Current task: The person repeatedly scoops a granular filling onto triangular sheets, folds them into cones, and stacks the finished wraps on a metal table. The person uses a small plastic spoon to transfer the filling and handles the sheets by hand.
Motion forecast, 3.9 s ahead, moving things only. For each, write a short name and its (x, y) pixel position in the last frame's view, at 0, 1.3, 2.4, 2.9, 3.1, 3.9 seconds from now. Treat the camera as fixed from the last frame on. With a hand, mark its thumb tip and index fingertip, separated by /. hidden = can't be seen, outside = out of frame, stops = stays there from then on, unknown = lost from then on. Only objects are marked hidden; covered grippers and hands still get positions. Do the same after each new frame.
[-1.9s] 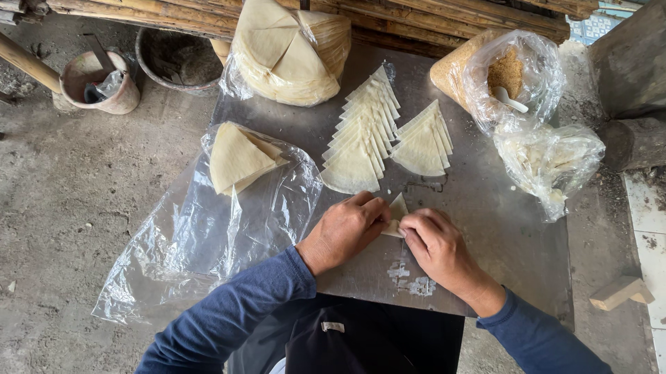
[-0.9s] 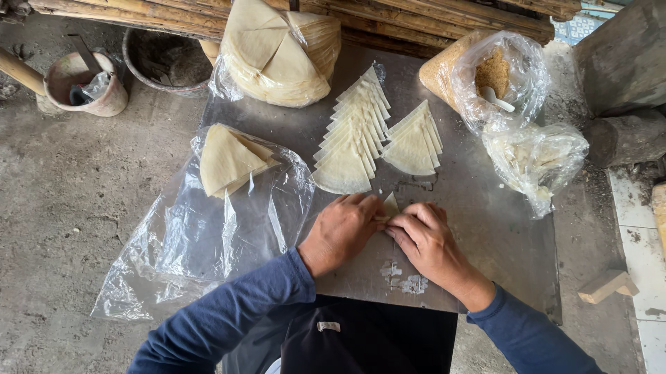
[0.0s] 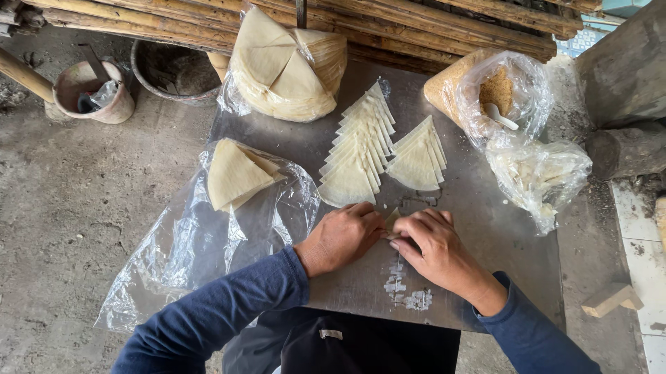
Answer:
triangular pastry sheet: (390, 225) (389, 220) (391, 216) (403, 303) (362, 345) hidden
left hand: (382, 234)/(376, 223) (379, 226)/(379, 211) (383, 219)/(380, 205) (309, 208)/(303, 192) (320, 205)/(308, 191) (327, 188)/(322, 180)
right hand: (394, 245)/(397, 235) (398, 231)/(396, 221) (395, 223)/(398, 207) (416, 309)/(412, 291) (368, 347)/(365, 333) (363, 347)/(354, 325)

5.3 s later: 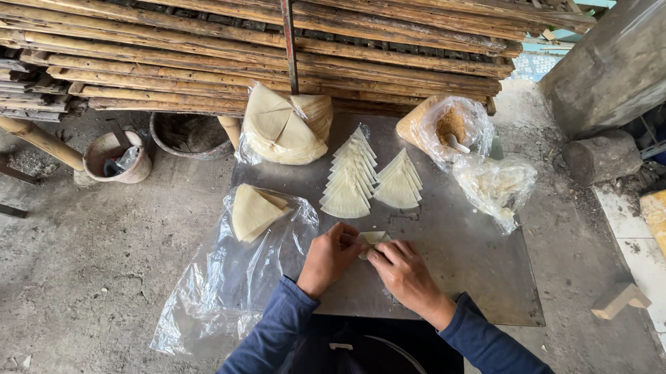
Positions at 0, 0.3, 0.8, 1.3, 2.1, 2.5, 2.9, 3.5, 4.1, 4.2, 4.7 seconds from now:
white plastic spoon: (457, 144) (457, 144) (457, 144) (454, 138) (467, 135) (466, 136) (439, 183) (383, 238) (379, 241) (379, 241) (390, 234)
left hand: (362, 244)/(355, 231) (360, 248)/(352, 236) (360, 247)/(351, 234) (359, 247)/(355, 238) (356, 249)/(349, 240) (355, 249)/(349, 240) (352, 248)/(346, 240) stops
right hand: (375, 263)/(369, 250) (372, 257)/(372, 234) (444, 193)/(441, 184) (465, 144)/(467, 139) (490, 144)/(485, 140) (489, 146)/(483, 142) (470, 196)/(464, 190) (416, 246)/(408, 239) (412, 250)/(405, 244) (413, 250)/(405, 244) (424, 242)/(419, 235)

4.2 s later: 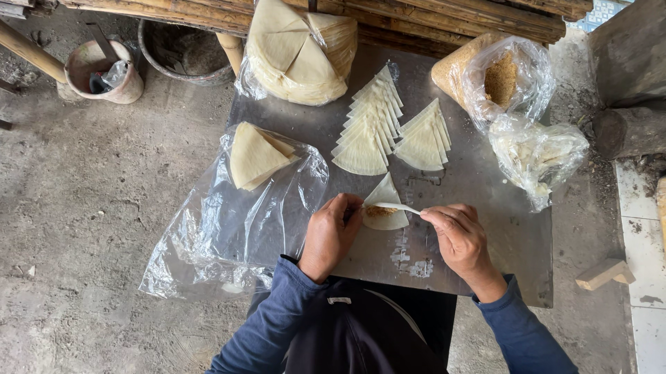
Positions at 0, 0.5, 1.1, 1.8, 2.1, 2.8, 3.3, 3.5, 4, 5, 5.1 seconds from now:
white plastic spoon: (400, 207) (411, 200) (506, 98) stops
triangular pastry sheet: (385, 209) (385, 207) (384, 206) (384, 203) (381, 199) (382, 198) (382, 197) (382, 196) (383, 195) (388, 191) (386, 189)
left hand: (361, 211)/(358, 202) (362, 210)/(359, 201) (364, 214)/(363, 205) (369, 216)/(368, 204) (372, 217)/(372, 202) (370, 221)/(374, 210) (365, 225)/(374, 210) (376, 221)/(376, 210) (368, 218)/(373, 206) (380, 201)/(380, 193) (377, 210)/(377, 200)
right hand: (432, 219)/(426, 212) (444, 211)/(440, 203) (534, 111)/(545, 91) (406, 223)/(401, 212) (399, 220)/(387, 210) (392, 224)/(387, 214) (388, 234)/(385, 218) (388, 227)/(384, 215) (392, 221)/(387, 210) (386, 216)/(384, 209) (386, 211)/(387, 207)

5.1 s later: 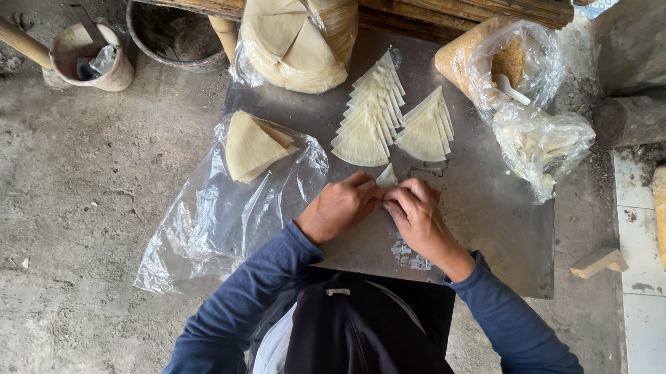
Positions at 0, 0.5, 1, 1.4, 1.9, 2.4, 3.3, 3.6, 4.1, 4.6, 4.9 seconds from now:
triangular pastry sheet: (386, 182) (385, 183) (384, 181) (388, 181) (387, 180) (386, 178) (385, 178) (385, 176) (379, 203) (392, 187) (394, 190)
left hand: (376, 203)/(376, 193) (372, 198)/(370, 194) (374, 195)/(370, 191) (376, 193)/(371, 185) (379, 187)/(373, 181) (378, 185)/(373, 179) (380, 177)/(375, 171) (376, 178)/(375, 169) (368, 209)/(371, 195) (377, 190)/(379, 178) (384, 191)/(380, 180)
right hand: (385, 204)/(386, 199) (382, 209)/(388, 200) (382, 205)/(389, 198) (384, 202)/(388, 188) (386, 198)/(389, 186) (388, 194)/(390, 186) (393, 184)/(392, 176) (392, 185)/(392, 175) (384, 219)/(389, 194) (386, 203)/(394, 165) (396, 199)/(397, 185)

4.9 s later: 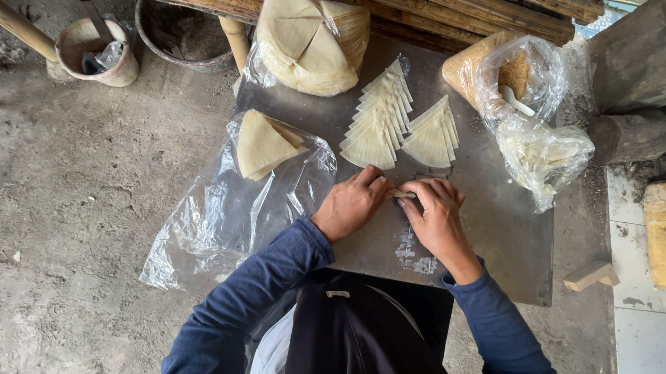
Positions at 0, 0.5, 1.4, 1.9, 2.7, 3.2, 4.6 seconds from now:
triangular pastry sheet: (401, 193) (410, 307) hidden hidden hidden hidden hidden
triangular pastry sheet: (367, 150) (367, 150) (367, 150) (369, 144) (390, 195) stops
left hand: (392, 194)/(388, 183) (355, 163)/(351, 155) (354, 151)/(353, 142) (355, 154)/(352, 148) (377, 185)/(375, 181) (375, 204)/(371, 185) (374, 204)/(371, 190)
right hand: (401, 202)/(404, 188) (415, 317)/(412, 303) (403, 261)/(397, 249) (379, 146)/(382, 140) (382, 221)/(380, 210) (439, 177)/(443, 165) (553, 123)/(547, 118)

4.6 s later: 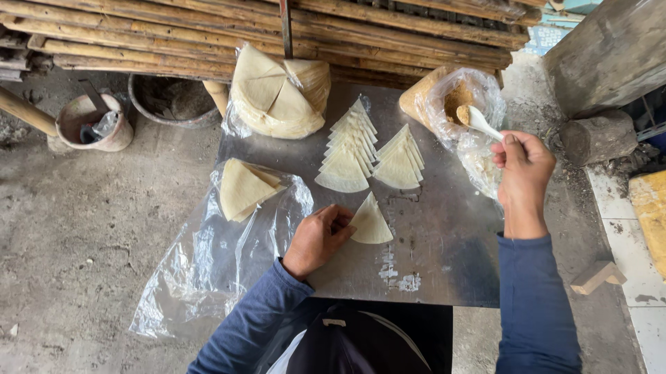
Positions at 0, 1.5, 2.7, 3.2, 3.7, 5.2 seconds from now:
white plastic spoon: (481, 123) (381, 225) (452, 116) stops
triangular pastry sheet: (370, 223) (366, 221) (369, 221) (366, 219) (365, 214) (366, 209)
left hand: (353, 230)/(349, 217) (346, 224)/(343, 213) (355, 229)/(354, 217) (357, 231)/(355, 222) (357, 232)/(356, 222) (359, 214)/(361, 209)
right hand: (507, 136)/(502, 132) (412, 243)/(405, 233) (390, 241)/(389, 231) (386, 231)/(376, 223) (371, 237)/(372, 223) (375, 215)/(373, 212)

